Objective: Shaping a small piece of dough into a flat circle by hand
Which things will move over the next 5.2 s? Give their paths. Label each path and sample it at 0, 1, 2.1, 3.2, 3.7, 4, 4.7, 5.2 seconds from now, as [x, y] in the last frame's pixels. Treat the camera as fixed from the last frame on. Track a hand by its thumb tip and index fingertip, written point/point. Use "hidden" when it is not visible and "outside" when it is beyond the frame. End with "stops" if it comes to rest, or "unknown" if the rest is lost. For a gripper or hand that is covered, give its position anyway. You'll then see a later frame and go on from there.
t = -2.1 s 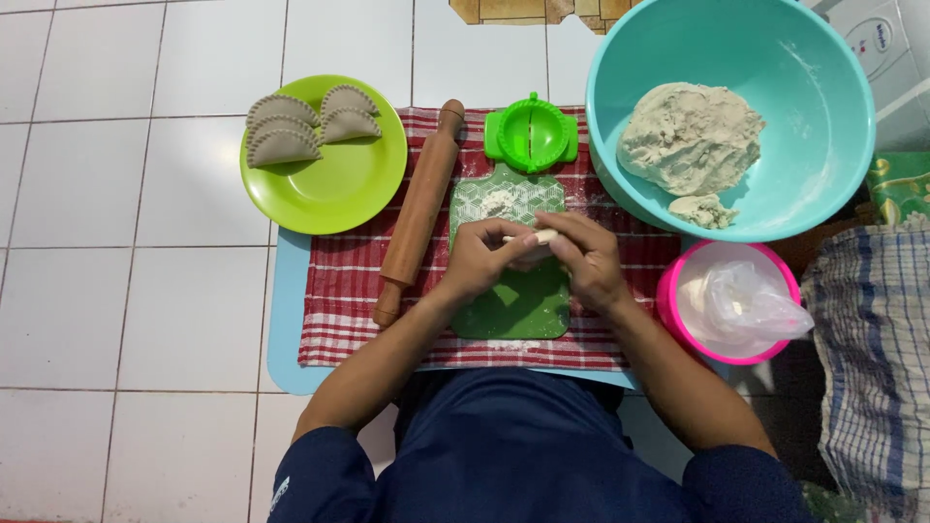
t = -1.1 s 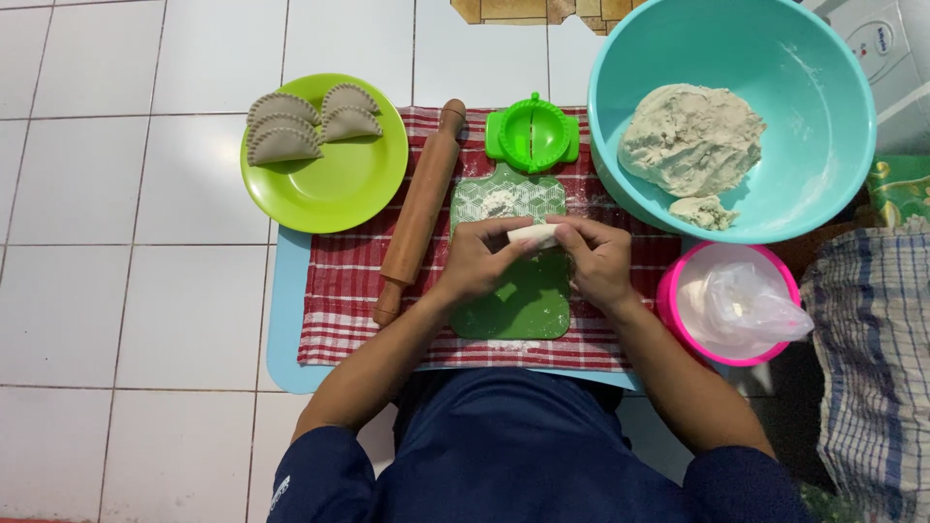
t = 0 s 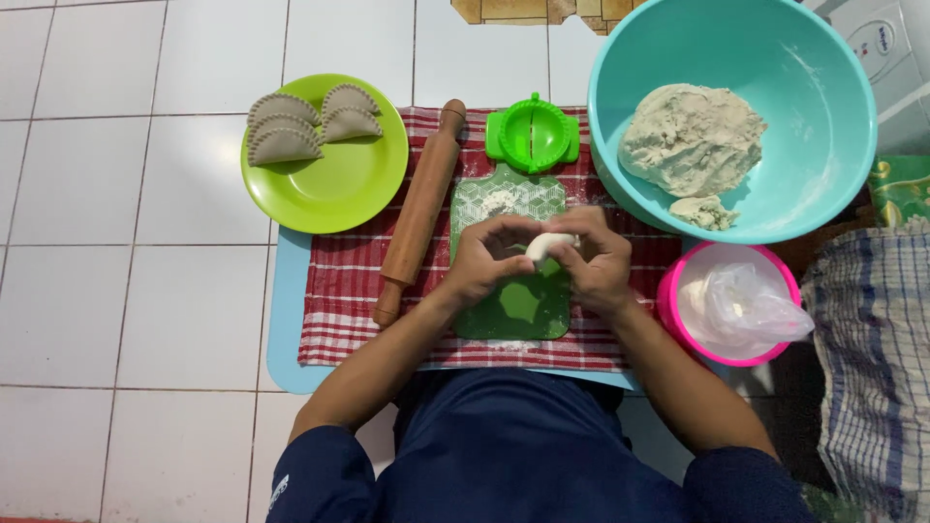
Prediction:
small piece of white dough: [546, 245] [507, 246] [512, 255] [529, 272] [517, 256] [525, 268] [535, 263] [547, 257]
left hand: [537, 266]/[540, 219] [531, 257]/[529, 238] [548, 274]/[538, 261] [556, 292]/[556, 263] [547, 271]/[545, 251] [553, 285]/[560, 229] [549, 272]/[553, 235] [551, 259]/[554, 232]
right hand: [550, 245]/[552, 226] [571, 263]/[568, 276] [531, 267]/[544, 228] [534, 284]/[525, 255] [521, 274]/[525, 245] [526, 278]/[522, 249] [533, 271]/[532, 246] [526, 261]/[542, 229]

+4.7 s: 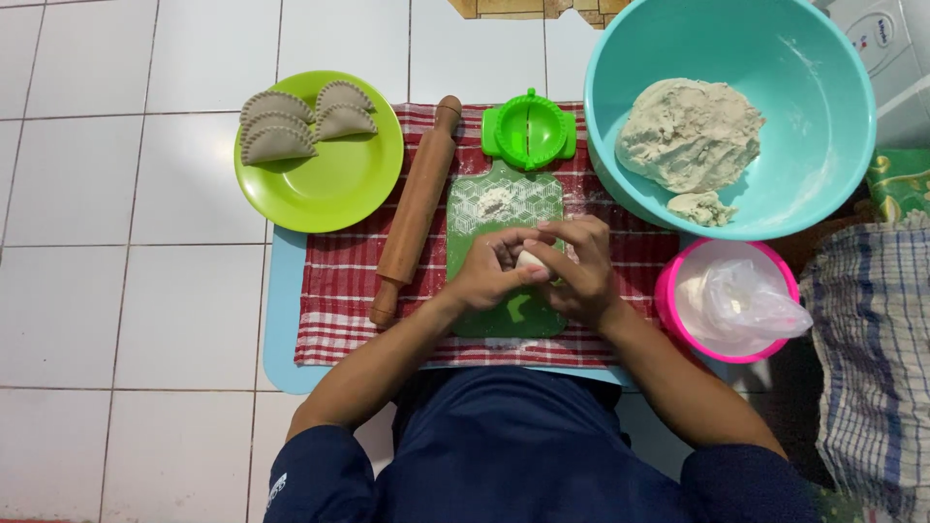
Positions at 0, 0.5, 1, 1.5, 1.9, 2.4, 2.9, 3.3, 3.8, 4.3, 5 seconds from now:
small piece of white dough: [530, 261] [542, 255] [542, 273] [537, 268] [535, 269] [535, 265] [530, 260] [534, 262] [540, 273] [550, 295] [550, 286]
left hand: [545, 270]/[549, 233] [547, 257]/[549, 230] [544, 261]/[547, 253] [540, 257]/[539, 250] [534, 248]/[535, 240] [539, 252]/[536, 243] [536, 260]/[529, 249] [536, 256]/[533, 242] [544, 273]/[541, 255] [553, 294]/[553, 277] [542, 271]/[546, 244]
right hand: [528, 269]/[526, 245] [521, 259]/[537, 227] [528, 269]/[528, 245] [524, 268]/[530, 238] [522, 272]/[527, 236] [523, 267]/[535, 239] [537, 269]/[529, 241] [536, 294]/[548, 259] [533, 291]/[557, 262] [529, 312]/[551, 274] [532, 284]/[543, 261]

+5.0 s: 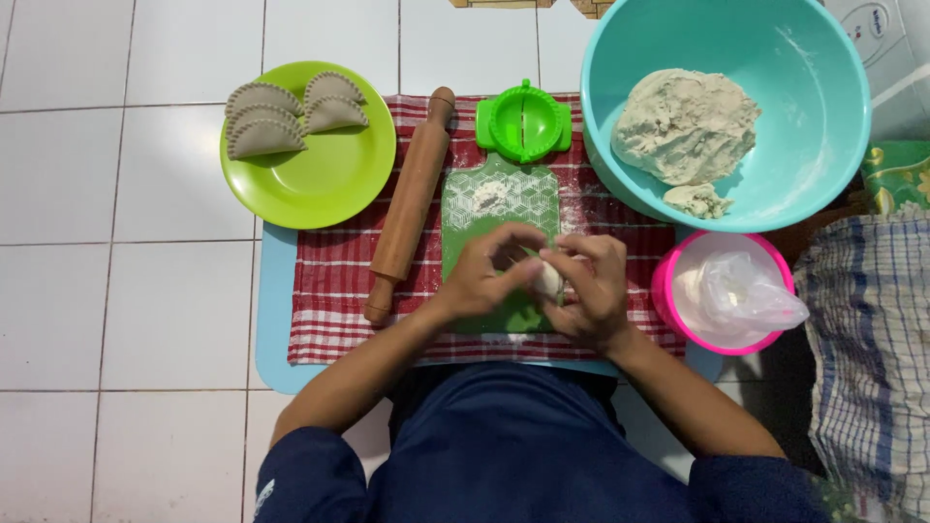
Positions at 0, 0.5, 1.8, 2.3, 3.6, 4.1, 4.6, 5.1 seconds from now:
small piece of white dough: [548, 279] [538, 257] [525, 240] [523, 248] [526, 233] [524, 251] [521, 258] [514, 257]
left hand: [539, 264]/[543, 236] [405, 360]/[409, 358] [535, 233]/[542, 224] [541, 257]/[541, 226] [541, 246]/[543, 215] [535, 258]/[531, 212] [528, 264]/[525, 216] [526, 265]/[530, 223]
right hand: [529, 278]/[541, 254] [516, 263]/[536, 233] [519, 238]/[523, 214] [515, 254]/[517, 226] [523, 243]/[538, 219] [510, 258]/[519, 228] [507, 261]/[514, 230] [510, 264]/[512, 247]

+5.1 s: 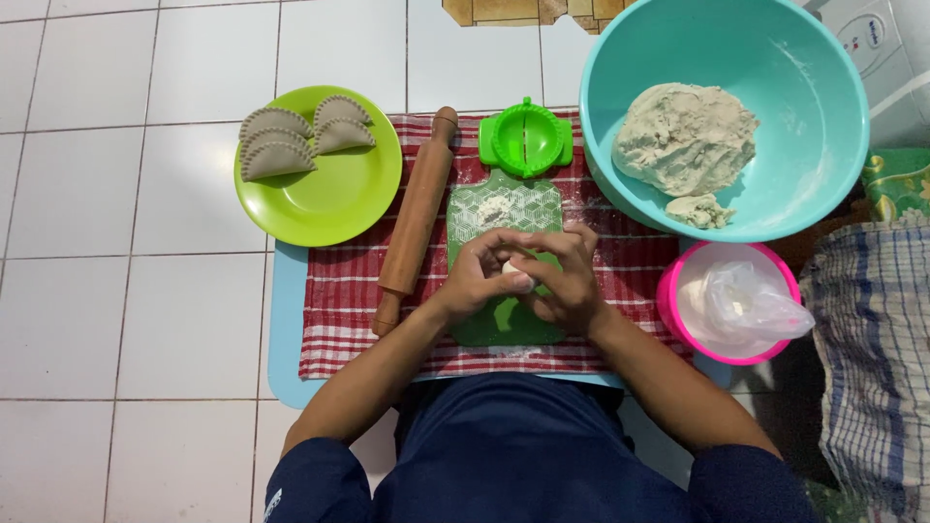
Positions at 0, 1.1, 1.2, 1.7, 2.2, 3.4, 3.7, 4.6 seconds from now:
small piece of white dough: [516, 272] [526, 287] [528, 288] [528, 280] stops
left hand: [528, 279]/[531, 237] [529, 274]/[533, 265] [531, 276]/[536, 265] [532, 280]/[535, 246] [525, 275]/[525, 242] [512, 254]/[519, 246] [511, 251]/[515, 250] [520, 254]/[520, 254]

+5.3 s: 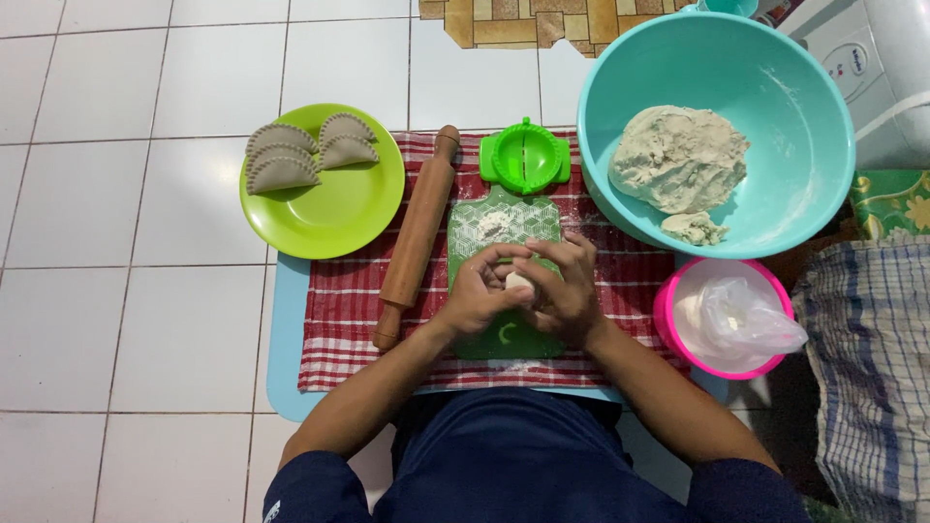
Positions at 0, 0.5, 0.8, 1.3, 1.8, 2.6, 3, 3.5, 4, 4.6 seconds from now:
small piece of white dough: [519, 285] [520, 289] [527, 296] [516, 291] [520, 298] [521, 302] [513, 294] [503, 286] [502, 289] [502, 304]
left hand: [530, 291]/[528, 248] [534, 301]/[527, 246] [531, 295]/[527, 249] [530, 300]/[523, 252] [527, 292]/[527, 250] [525, 295]/[525, 251] [531, 312]/[533, 255] [530, 302]/[534, 255] [523, 299]/[528, 252] [498, 284]/[527, 251]
right hand: [515, 293]/[514, 265] [518, 297]/[509, 269] [516, 299]/[512, 272] [508, 296]/[504, 274] [514, 304]/[513, 277] [516, 309]/[511, 278] [514, 303]/[504, 284] [507, 300]/[501, 274] [509, 289]/[504, 280] [506, 308]/[506, 287]

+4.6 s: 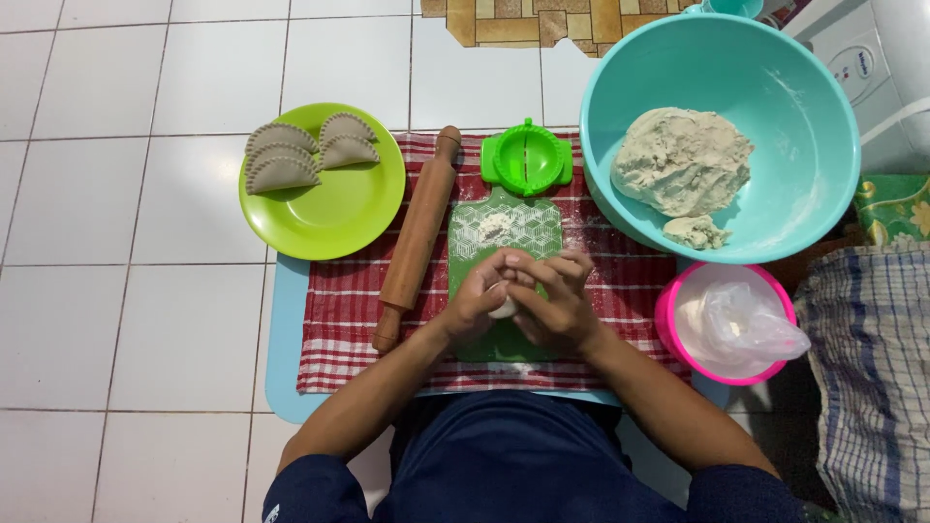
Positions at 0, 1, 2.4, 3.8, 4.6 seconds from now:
small piece of white dough: [503, 307] [520, 296] [525, 286] [528, 277] [522, 282]
left hand: [499, 286]/[529, 253] [531, 302]/[535, 263] [523, 272]/[524, 255] [515, 272]/[519, 263] [527, 285]/[534, 261]
right hand: [508, 311]/[507, 289] [520, 302]/[511, 279] [523, 286]/[517, 259] [524, 287]/[532, 262] [526, 297]/[522, 277]

